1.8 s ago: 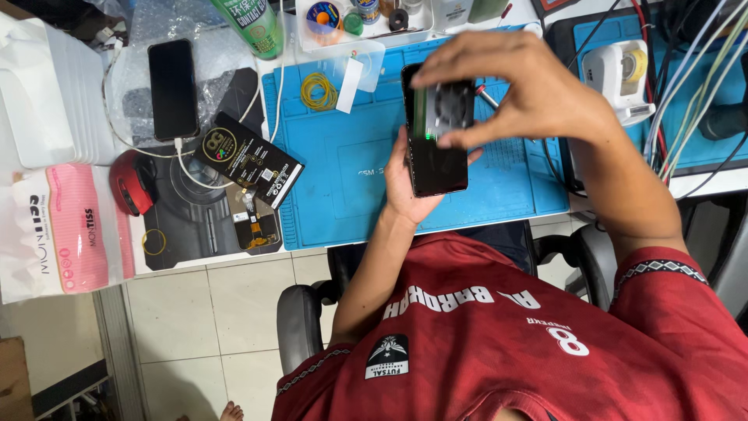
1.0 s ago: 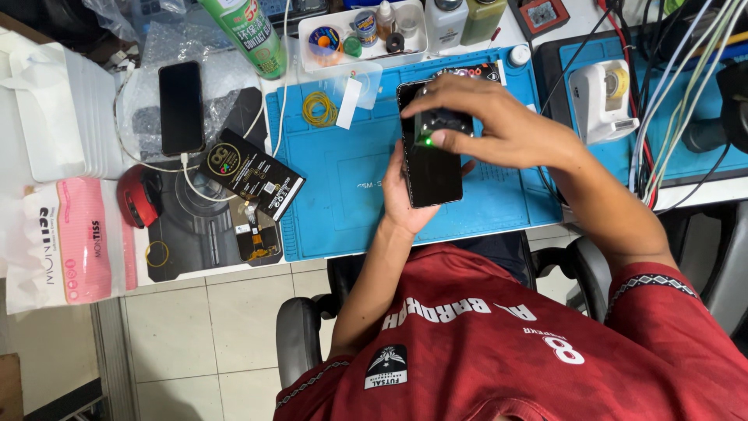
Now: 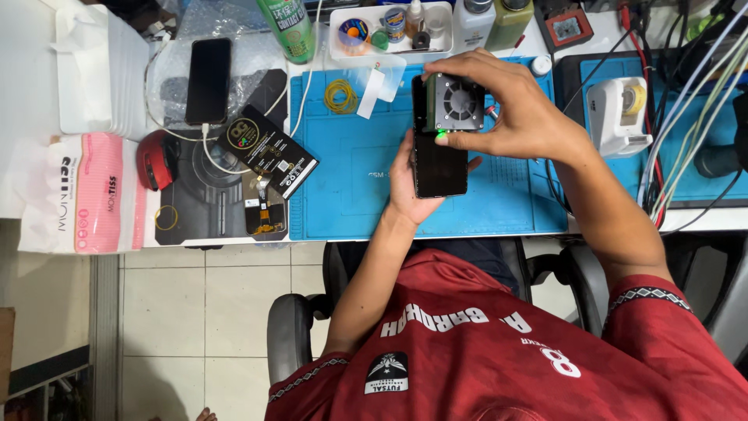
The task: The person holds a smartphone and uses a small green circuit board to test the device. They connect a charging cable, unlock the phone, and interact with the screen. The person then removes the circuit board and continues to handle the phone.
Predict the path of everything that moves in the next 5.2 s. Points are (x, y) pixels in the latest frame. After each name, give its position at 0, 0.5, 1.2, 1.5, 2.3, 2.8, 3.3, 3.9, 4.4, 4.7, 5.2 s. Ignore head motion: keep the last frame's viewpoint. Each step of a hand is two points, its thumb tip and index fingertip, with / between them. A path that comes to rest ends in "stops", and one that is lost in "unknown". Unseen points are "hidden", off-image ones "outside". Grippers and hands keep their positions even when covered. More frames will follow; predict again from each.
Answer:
black smartphone: (441, 152) (439, 147) (442, 104) (440, 154) (447, 98) (446, 104) (446, 92) (440, 131) (435, 128) (441, 130) (452, 151)
small green circuit board with fan: (456, 103) (451, 96) (441, 151) (455, 103) (440, 145) (445, 151) (444, 137) (486, 161) (481, 154) (486, 134) hidden
left hand: (408, 130)/(441, 116) (406, 130)/(440, 117) (406, 134)/(437, 122) (410, 133)/(445, 125) (409, 133)/(445, 122) (411, 133)/(450, 124) (413, 135)/(447, 124) (409, 128)/(452, 116) (398, 130)/(450, 119) (402, 130)/(455, 121) (408, 141)/(471, 137)
right hand: (445, 142)/(427, 67) (446, 131)/(424, 66) (450, 177)/(409, 125) (454, 136)/(430, 73) (448, 172)/(408, 123) (457, 180)/(412, 130) (451, 169)/(412, 115) (489, 197)/(462, 140) (470, 176)/(465, 129) (479, 148)/(481, 99) (514, 75)/(499, 60)

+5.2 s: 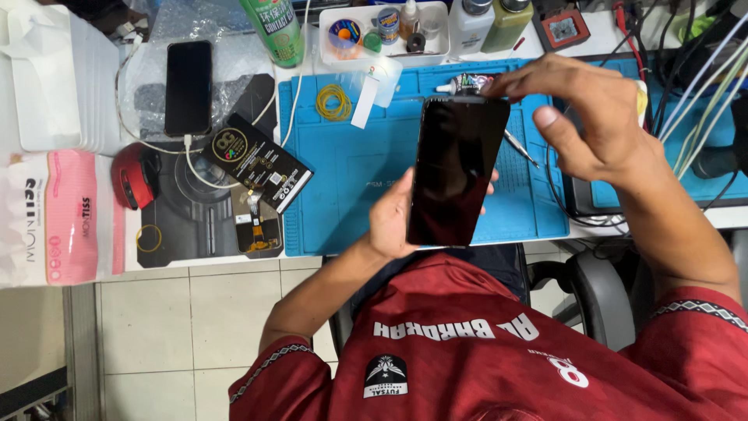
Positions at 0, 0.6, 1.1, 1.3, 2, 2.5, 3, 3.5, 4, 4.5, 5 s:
black smartphone: (457, 172) (451, 174) (459, 182) (461, 183) (465, 187) (470, 188) (468, 189) (466, 192) (466, 192) (471, 194) (478, 197)
left hand: (411, 163)/(476, 156) (409, 164)/(470, 160) (418, 169)/(480, 168) (418, 171)/(481, 167) (422, 173)/(485, 169) (426, 172)/(490, 171) (425, 173)/(490, 172) (424, 174)/(490, 176) (423, 173)/(491, 180) (427, 174)/(496, 180) (435, 176)/(501, 181)
right hand: (532, 105)/(515, 87) (506, 111)/(489, 94) (527, 121)/(508, 101) (530, 124)/(505, 100) (546, 129)/(524, 104) (546, 138)/(517, 105) (545, 140)/(517, 104) (550, 142)/(524, 110) (555, 154)/(529, 110) (563, 165)/(538, 117) (567, 167)/(532, 116)

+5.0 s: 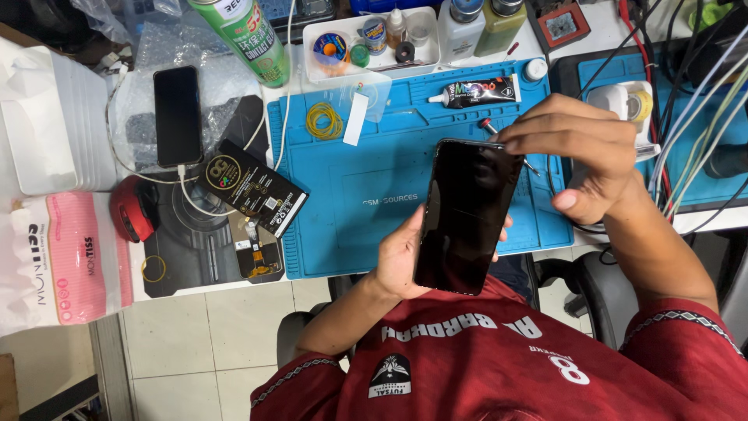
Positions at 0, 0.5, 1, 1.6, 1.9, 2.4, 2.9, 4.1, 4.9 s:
black smartphone: (466, 218) (463, 217) (463, 216) (458, 213) stops
left hand: (422, 197)/(490, 200) (419, 196)/(488, 199) (418, 194)/(486, 205) (413, 192)/(478, 201) (412, 192)/(478, 199) (408, 190)/(476, 195) (408, 192)/(467, 191) (411, 190)/(469, 196) (414, 191)/(474, 197)
right hand: (547, 199)/(512, 141) (543, 194)/(515, 136) (550, 189)/(534, 142) (514, 195)/(523, 139) (509, 197)/(517, 138) (505, 209)/(514, 147) (511, 227)/(505, 165) (540, 222)/(505, 140) (567, 215)/(518, 122)

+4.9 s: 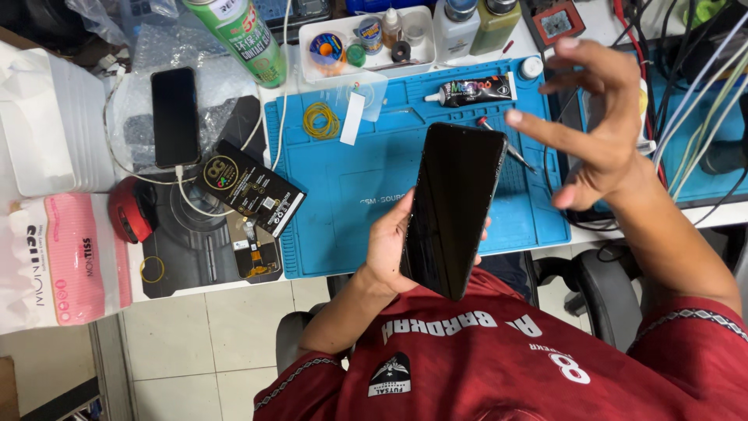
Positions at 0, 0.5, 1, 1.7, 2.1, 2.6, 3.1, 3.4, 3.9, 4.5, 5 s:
black smartphone: (451, 210) (449, 208) (443, 207) (444, 204) (447, 205) (447, 198) (429, 158) (427, 162) (423, 163) (441, 148) (442, 146)
pale green charging cable: hidden hidden hidden hidden hidden hidden (679, 182) (672, 176) outside outside (742, 338)
left hand: (411, 187)/(471, 192) (409, 184)/(467, 191) (404, 183)/(465, 186) (405, 184)/(464, 184) (408, 184)/(466, 183) (412, 178)/(471, 183) (397, 152)/(438, 136) (394, 156)/(437, 141) (392, 155)/(436, 144) (400, 137)/(449, 113) (404, 134)/(449, 111)
right hand: (562, 206)/(512, 115) (556, 207)/(507, 121) (541, 218)/(493, 145) (540, 215)/(485, 151) (547, 230)/(488, 164) (573, 212)/(573, 139) (668, 231)/(706, 226) (666, 207)/(704, 194) (733, 273)/outside outside (737, 336)/(735, 331)

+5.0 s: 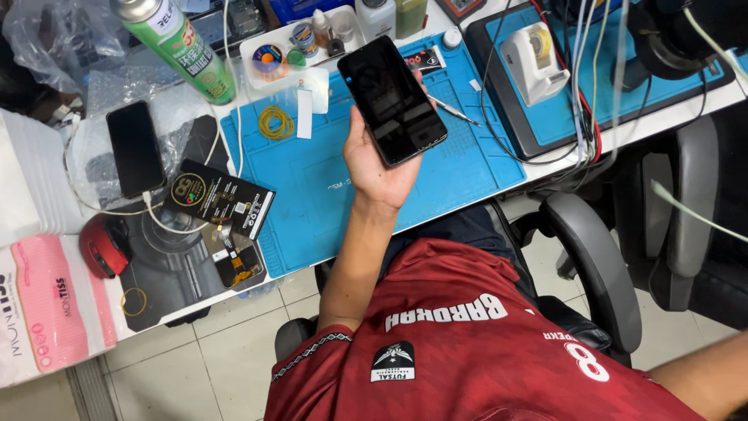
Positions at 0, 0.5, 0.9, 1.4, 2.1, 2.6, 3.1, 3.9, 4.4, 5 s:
black smartphone: (392, 102) (391, 100) (390, 100) (383, 99) (352, 93) (344, 102) (349, 101) (345, 94) (339, 93) (325, 91)
pale green charging cable: (707, 222) (631, 188) (611, 184) (630, 208) (435, 220) (435, 238) (558, 204) (535, 176) (533, 170) (531, 171)
left hand: (355, 100)/(388, 67) (355, 97)/(390, 66) (353, 98)/(389, 65) (346, 100)/(382, 65) (319, 97)/(350, 64) (310, 108)/(342, 75) (314, 110)/(344, 71) (312, 104)/(342, 69) (306, 110)/(329, 70) (298, 118)/(322, 72)
right hand: (703, 224)/(701, 221) (633, 262)/(630, 262) (603, 304)/(604, 306) (672, 227)/(691, 208) (472, 151)/(482, 130) (442, 247)/(422, 233) (437, 205)/(444, 157) (410, 161)/(439, 99) (407, 151)/(447, 86) (406, 154)/(442, 92)

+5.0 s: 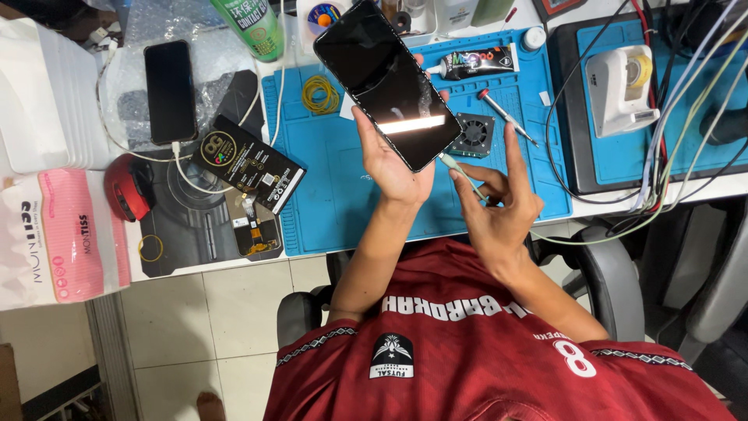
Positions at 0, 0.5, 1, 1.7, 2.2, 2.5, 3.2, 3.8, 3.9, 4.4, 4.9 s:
black smartphone: (388, 85) (376, 81) (384, 84) (390, 86) (387, 89) (401, 101) (398, 100) (405, 103) (406, 102) (391, 95) (392, 84)
left hand: (352, 108)/(391, 64) (341, 101)/(387, 63) (345, 99)/(399, 63) (350, 100)/(410, 70) (349, 103)/(392, 63) (365, 104)/(405, 72) (354, 104)/(395, 66) (358, 106)/(412, 71) (360, 107)/(413, 72) (348, 110)/(397, 72) (353, 98)/(422, 72)
right hand: (455, 173)/(517, 121) (432, 171)/(481, 133) (427, 180)/(463, 133) (432, 183)/(444, 139) (432, 176)/(455, 131) (431, 176)/(458, 131) (452, 171)/(509, 114) (448, 170)/(509, 107) (450, 169)/(498, 108) (447, 168)/(484, 109) (437, 167)/(477, 114)

